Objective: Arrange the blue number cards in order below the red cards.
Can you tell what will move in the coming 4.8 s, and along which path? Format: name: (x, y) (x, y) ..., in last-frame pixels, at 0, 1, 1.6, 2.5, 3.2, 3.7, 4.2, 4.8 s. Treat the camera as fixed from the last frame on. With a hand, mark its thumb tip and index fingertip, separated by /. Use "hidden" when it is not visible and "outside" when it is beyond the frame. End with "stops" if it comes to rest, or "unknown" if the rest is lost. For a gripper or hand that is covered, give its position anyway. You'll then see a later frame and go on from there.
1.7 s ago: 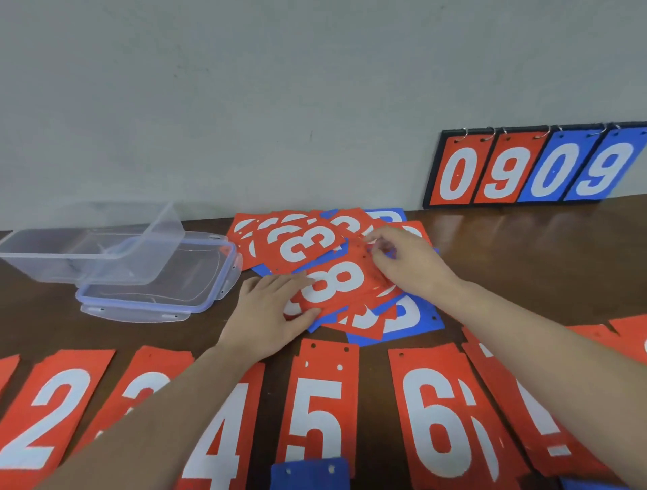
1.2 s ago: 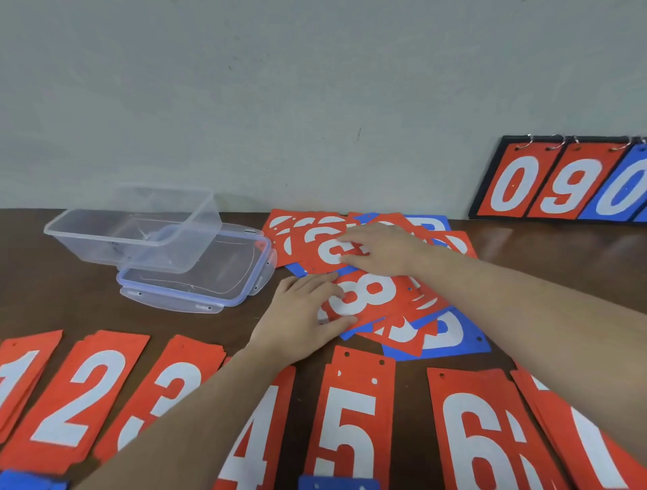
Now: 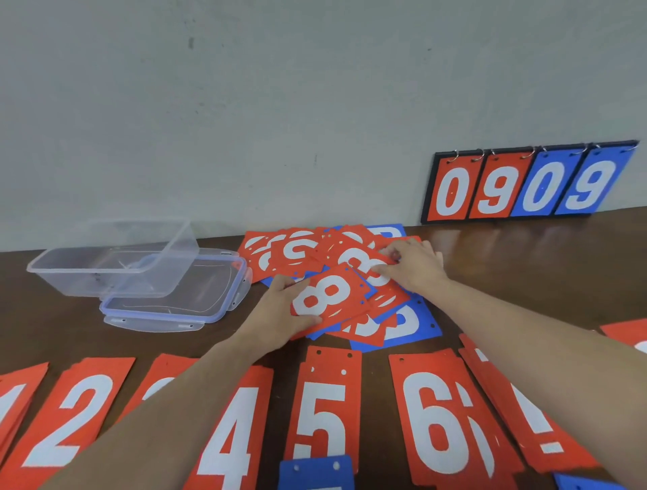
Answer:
red number 8 card: (322, 297) (284, 307) (128, 400) outside (243, 384) (471, 372) (601, 375) (611, 376)
red number 3 card: (364, 266) (425, 302) (320, 380) (146, 411) stops
left hand: (319, 316)/(306, 277) (283, 329)/(268, 304) (114, 441)/(94, 411) outside (226, 414)/(193, 335) (480, 413)/(436, 313) (628, 409)/(566, 321) (610, 388)/(594, 351)
right hand: (372, 264)/(382, 257) (428, 310)/(444, 290) (324, 382)/(335, 354) (138, 412)/(154, 359) (345, 369)/(347, 344) (646, 427)/(643, 405) outside outside

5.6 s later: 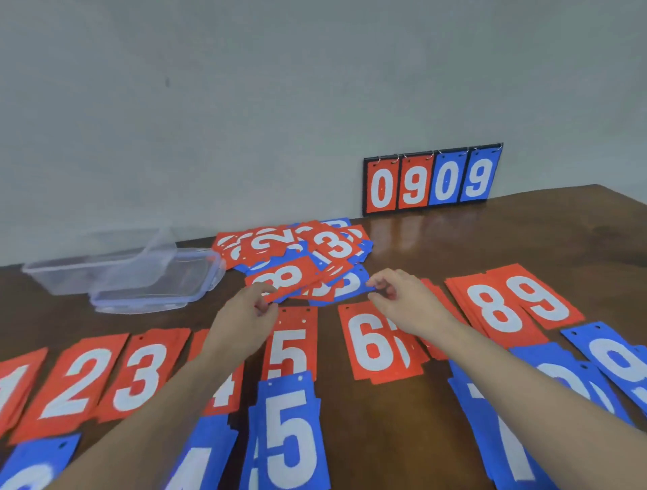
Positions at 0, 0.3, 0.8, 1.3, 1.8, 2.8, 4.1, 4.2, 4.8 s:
red number 8 card: (278, 279) (278, 279) (277, 279) (272, 281) (266, 275) (61, 368) (277, 314) (325, 308) (489, 307)
red number 3 card: (333, 243) (333, 243) (333, 243) (325, 238) (344, 228) (194, 338) (125, 387) stops
left hand: (273, 302)/(273, 287) (233, 313)/(233, 299) (273, 289)/(257, 269) (269, 296)/(248, 268) (261, 282)/(245, 265) (62, 398)/(49, 371) (269, 324)/(277, 306) (312, 310)/(325, 299) (488, 307)/(477, 276)
right hand: (371, 294)/(367, 285) (325, 291)/(321, 284) (329, 260)/(328, 249) (324, 253)/(334, 221) (349, 225)/(348, 226) (202, 327)/(199, 320) (382, 316)/(376, 303) (427, 317)/(421, 305) (585, 317)/(582, 308)

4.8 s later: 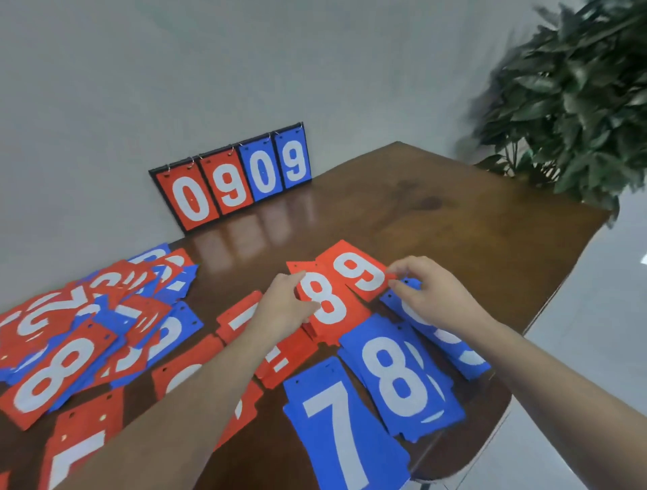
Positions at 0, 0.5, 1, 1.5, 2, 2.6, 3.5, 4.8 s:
red number 8 card: (54, 374) (54, 374) (54, 374) (53, 371) (41, 379) (34, 383) outside hidden
red number 2 card: (51, 311) (51, 311) (51, 311) (51, 311) (51, 311) (52, 306) (144, 291) outside
left hand: (317, 302)/(304, 270) (263, 304)/(266, 301) (45, 414)/(47, 395) (41, 389)/(1, 369) (28, 402)/outside (6, 404)/outside outside unknown
right hand: (389, 283)/(384, 277) (327, 285)/(322, 278) (191, 334)/(182, 326) (142, 317)/(137, 308) (81, 303)/(76, 293) (56, 323)/(51, 294) (132, 275)/(144, 278) outside

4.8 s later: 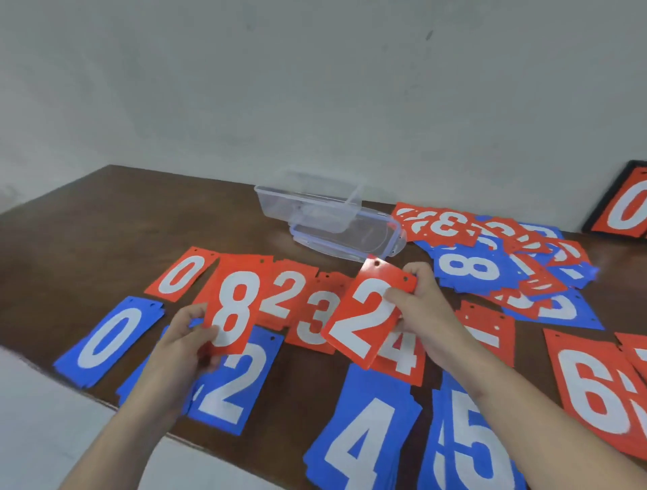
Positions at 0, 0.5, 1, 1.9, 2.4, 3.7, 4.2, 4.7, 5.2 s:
red number 8 card: (234, 306) (188, 317) (238, 299) outside outside outside stops
red number 2 card: (366, 313) (267, 291) (274, 295) stops
left hand: (219, 324)/(223, 312) (169, 340)/(174, 327) (220, 313)/(217, 289) outside outside (508, 314)/(512, 309) (424, 288)/(426, 273) (460, 275)/(459, 251) (461, 283)/(454, 264)
right hand: (383, 287)/(395, 273) (287, 268)/(284, 255) (329, 270)/(329, 250) outside outside outside (560, 301)/(556, 291) (512, 246)/(505, 240) (439, 229)/(447, 207)

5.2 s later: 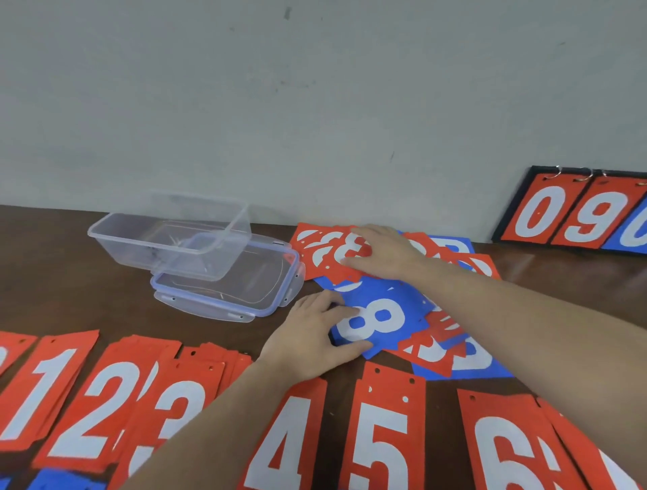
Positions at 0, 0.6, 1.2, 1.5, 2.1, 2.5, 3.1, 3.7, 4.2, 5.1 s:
blue number 8 card: (371, 319) (369, 317) (342, 282) (348, 287) (370, 368) (223, 396) outside (81, 464) (416, 448) outside
red number 3 card: (352, 250) (354, 251) (425, 259) (477, 309) (542, 430) (432, 449) (175, 428) (182, 424) stops
left hand: (365, 339)/(359, 307) (360, 331)/(357, 301) (324, 304)/(326, 264) (355, 318)/(338, 280) (375, 369)/(353, 350) (216, 398)/(205, 361) outside (77, 477)/(36, 405) (402, 456)/(376, 341) outside
right hand: (343, 258)/(353, 228) (354, 259)/(335, 216) (432, 244)/(431, 244) (493, 278)/(481, 263) (563, 390)/(548, 371) (441, 413)/(453, 360) (199, 386)/(204, 341) (275, 380)/(281, 333) outside outside

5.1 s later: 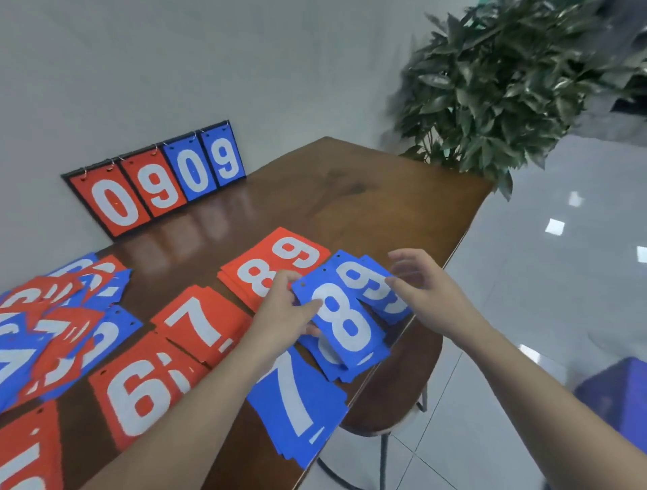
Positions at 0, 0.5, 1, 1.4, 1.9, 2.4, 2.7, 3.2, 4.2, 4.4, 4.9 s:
blue number 8 card: (341, 315) (344, 329) stops
blue number 7 card: (10, 364) (10, 364) (10, 364) (10, 364) outside outside outside outside outside (46, 405) (226, 348)
red number 2 card: outside outside outside outside outside outside outside (50, 303) (164, 314) (223, 303) (315, 302)
left hand: (319, 297)/(308, 283) (286, 308)/(279, 285) (59, 395)/(53, 371) outside outside outside outside outside outside (6, 429)/(18, 386) (219, 373)/(190, 314)
right hand: (386, 278)/(389, 258) (346, 276)/(346, 258) (177, 318)/(168, 303) (73, 342)/(61, 333) outside outside outside (38, 305)/(23, 280) (156, 296)/(132, 266) (214, 275)/(199, 254) (315, 273)/(310, 254)

